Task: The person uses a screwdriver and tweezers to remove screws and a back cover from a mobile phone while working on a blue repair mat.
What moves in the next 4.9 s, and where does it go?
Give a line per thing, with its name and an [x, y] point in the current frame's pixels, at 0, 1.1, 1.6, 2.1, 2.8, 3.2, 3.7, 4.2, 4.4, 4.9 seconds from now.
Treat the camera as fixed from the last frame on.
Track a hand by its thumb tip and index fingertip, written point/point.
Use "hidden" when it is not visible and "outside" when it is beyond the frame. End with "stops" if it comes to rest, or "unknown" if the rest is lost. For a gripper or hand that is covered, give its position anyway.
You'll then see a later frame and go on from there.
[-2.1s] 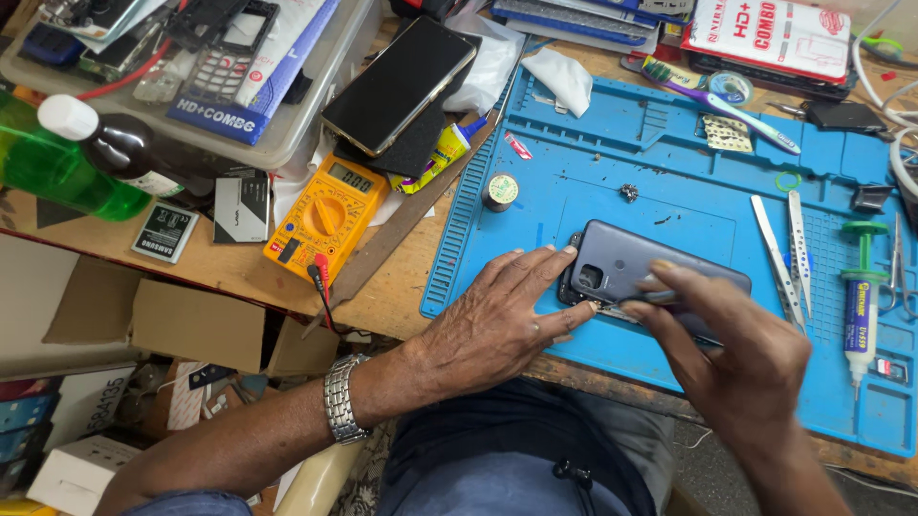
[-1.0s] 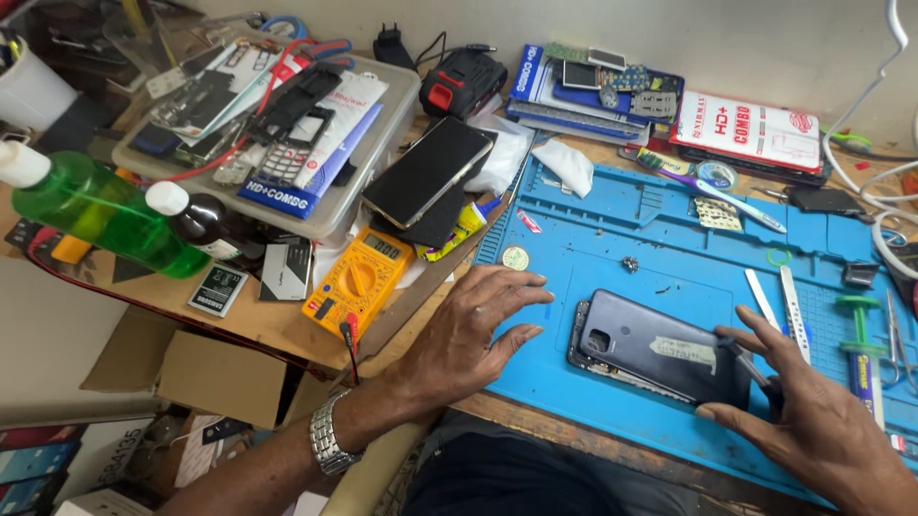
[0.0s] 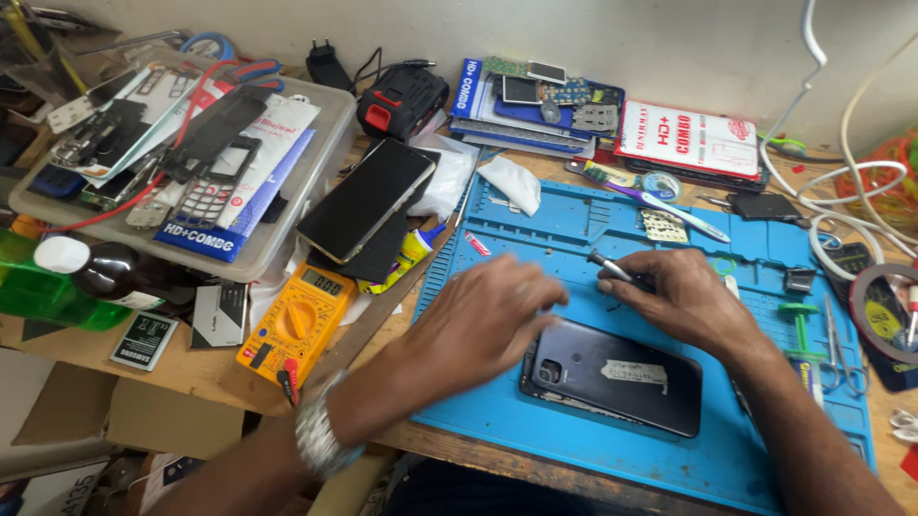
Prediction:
black and silver precision screwdriver: [624, 277] [634, 274] [632, 278] [636, 273] [639, 270] [633, 270] [639, 274] [657, 252] [741, 225] [777, 314]
left hand: [546, 326]/[552, 308] [590, 289]/[581, 278] [592, 293]/[587, 287] [597, 285]/[592, 278] [598, 275]/[592, 272] [597, 279]/[590, 274] [601, 277]/[593, 273] [569, 266]/[565, 264] [581, 256]/[584, 250] [673, 412]/[689, 401]
right hand: [604, 288]/[612, 283] [613, 293]/[622, 291] [606, 304]/[614, 287] [606, 286]/[620, 296] [612, 289]/[613, 288] [606, 288]/[610, 287] [616, 294]/[616, 292] [641, 269]/[654, 268] [739, 235]/[710, 244] outside/[891, 424]

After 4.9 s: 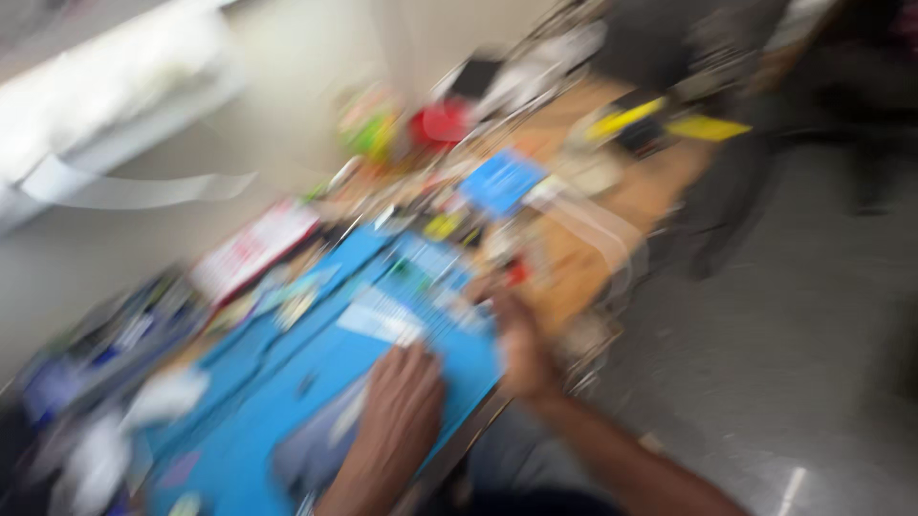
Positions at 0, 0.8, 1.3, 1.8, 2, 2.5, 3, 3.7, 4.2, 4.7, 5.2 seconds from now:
black and silver precision screwdriver: [368, 312] [481, 349] [476, 345] [333, 438] [330, 440] stops
left hand: [429, 399]/[431, 381] [315, 469]/[297, 439] outside/[264, 513] outside outside outside outside outside/[302, 515] stops
right hand: [501, 289]/[471, 302] [461, 356]/[473, 338] [460, 355]/[477, 341] [338, 444]/[345, 371] [335, 448]/[342, 376] [332, 448]/[338, 381] [332, 450]/[339, 383] [328, 453]/[352, 452] [339, 448]/[334, 388] [336, 450]/[331, 386] [336, 448]/[338, 389]

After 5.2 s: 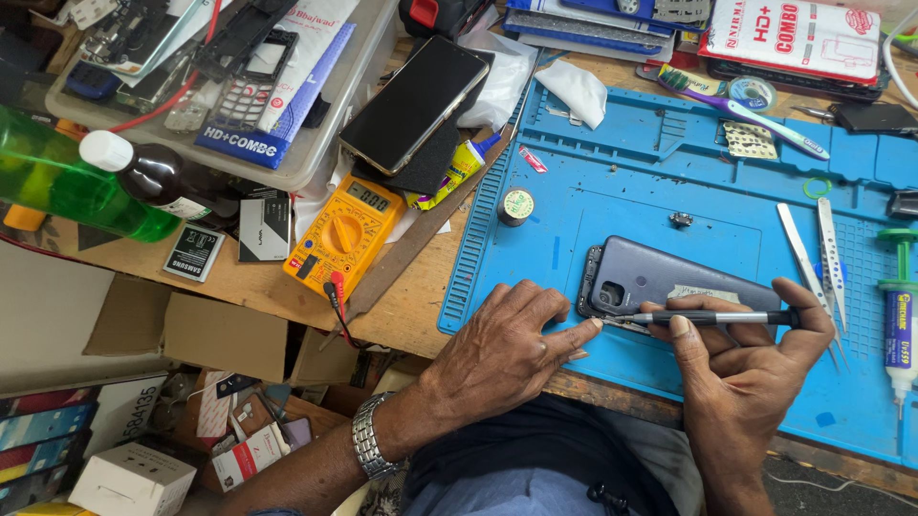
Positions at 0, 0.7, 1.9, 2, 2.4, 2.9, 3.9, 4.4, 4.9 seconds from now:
dark blue phone back cover: [686, 288] [686, 288] [673, 279] [677, 280] [678, 282] [678, 299] [670, 297] [665, 299] [662, 309]
black and silver precision screwdriver: [699, 318] [691, 321] [648, 294] [616, 305] [625, 305] [875, 287] [880, 301] stops
left hand: [581, 363]/[597, 329] [581, 366]/[594, 327] [581, 325]/[592, 230] [584, 322]/[586, 232] [588, 321]/[588, 234] [591, 323]/[592, 229] [583, 334]/[595, 234] [569, 346]/[530, 265] [591, 325]/[586, 225]
right hand: [680, 322]/[763, 292] [662, 327]/[753, 289] [621, 313]/[642, 259] [629, 325]/[635, 270] [622, 326]/[637, 267] [839, 318]/[902, 235] [715, 364]/[715, 276] [718, 374]/[714, 274] [707, 382]/[712, 282]

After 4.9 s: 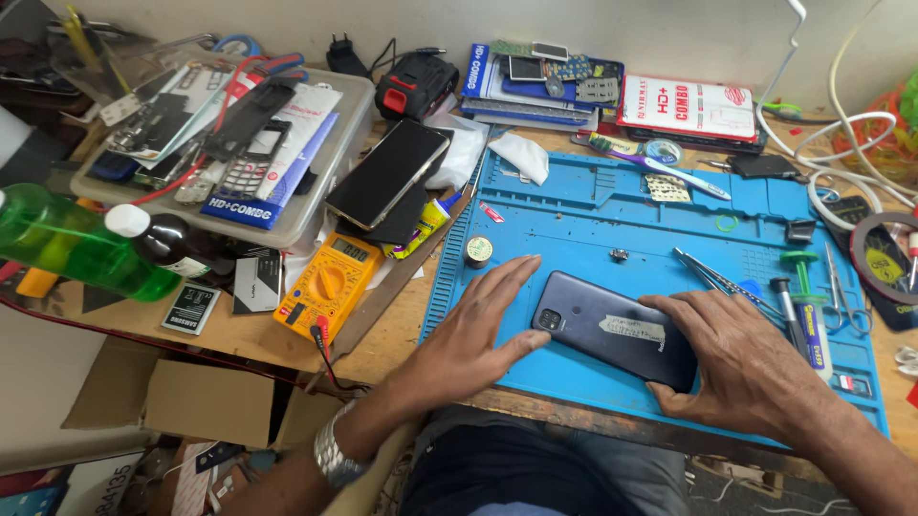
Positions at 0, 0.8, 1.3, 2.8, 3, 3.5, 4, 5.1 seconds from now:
dark blue phone back cover: [617, 331] [618, 315] [625, 284] [610, 368] [602, 369] [602, 378] [608, 372] [652, 351]
smartphone body with exposed battery: [615, 335] [619, 308] [627, 276] [598, 302] [598, 302] [598, 302] [598, 302] [636, 250]
left hand: [543, 338]/[532, 255] [546, 295]/[560, 262] [546, 273]/[559, 234] [526, 373]/[541, 360] [524, 382]/[534, 369] [528, 388]/[540, 371] [531, 376]/[541, 362] [532, 340]/[545, 330]
right hand: [655, 388]/[646, 299] [693, 342]/[685, 297] [706, 311]/[702, 256] [681, 411]/[676, 392] [679, 417]/[670, 385] [640, 429]/[618, 387] [684, 395]/[664, 353] [706, 281]/[707, 246]

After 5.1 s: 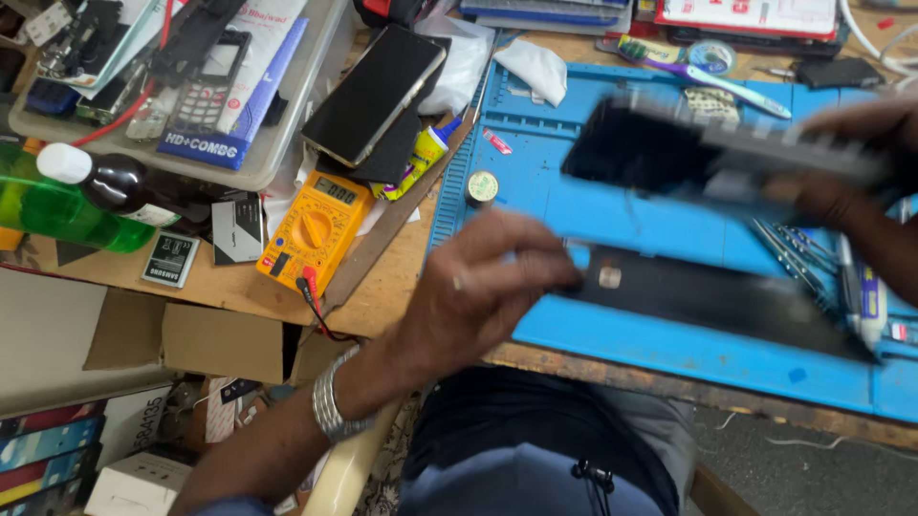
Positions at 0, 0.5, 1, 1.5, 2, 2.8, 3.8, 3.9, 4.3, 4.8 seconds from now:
dark blue phone back cover: [710, 300] [675, 318] [656, 330] [651, 325] [643, 321] [650, 317] [635, 320] [632, 321] [645, 321] [633, 320]
smartphone body with exposed battery: [696, 162] [674, 229] [654, 249] [639, 230] stops
left hand: [551, 279]/[569, 268] [551, 298]/[566, 287] [546, 312]/[565, 303] [541, 318]/[564, 304] [547, 322]/[564, 302] [551, 316]/[567, 300] stops
right hand: [780, 203]/[790, 156] [706, 238]/[696, 206] [677, 250]/[668, 236] [685, 215]/[670, 183] [687, 172]/[664, 156] [719, 184]/[719, 180] [627, 305]/[635, 279] [628, 304]/[634, 274] [664, 307]/[657, 284] [624, 302]/[630, 289]

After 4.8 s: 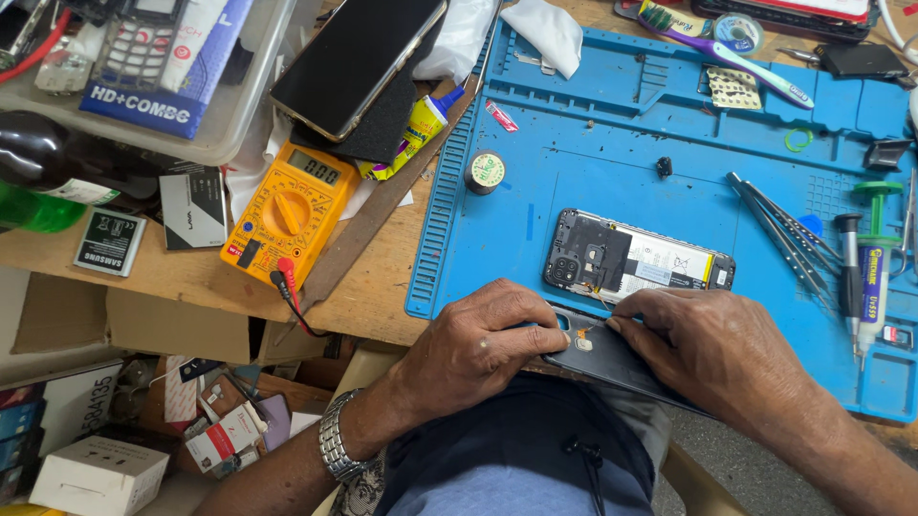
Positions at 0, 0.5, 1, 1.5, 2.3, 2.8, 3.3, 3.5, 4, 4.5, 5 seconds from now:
dark blue phone back cover: [631, 364] [640, 364] [645, 363] [652, 359] [629, 353] [636, 364] [645, 371] [645, 370] [645, 372] [648, 378] [646, 380]
smartphone body with exposed battery: [640, 264] [640, 264] [634, 268] [670, 279] [637, 322] [640, 314] [651, 314] [652, 311] [652, 315] [650, 311] [646, 304]
left hand: [546, 353]/[565, 339] [544, 352]/[562, 338] [541, 344]/[559, 333] [544, 345]/[558, 328] [536, 333]/[542, 314] [536, 338]/[544, 312] [558, 353]/[602, 326] [565, 358]/[595, 324] [553, 359]/[577, 330] [549, 364]/[569, 333] [542, 362]/[577, 315]
right hand: [614, 332]/[620, 316] [623, 333]/[622, 313] [645, 311]/[643, 227] [692, 298]/[686, 264] [661, 348]/[648, 300] [667, 339]/[647, 293] [656, 336]/[636, 289] [654, 333]/[635, 287] [653, 333]/[639, 297] [662, 322]/[646, 282] [662, 298]/[656, 280]

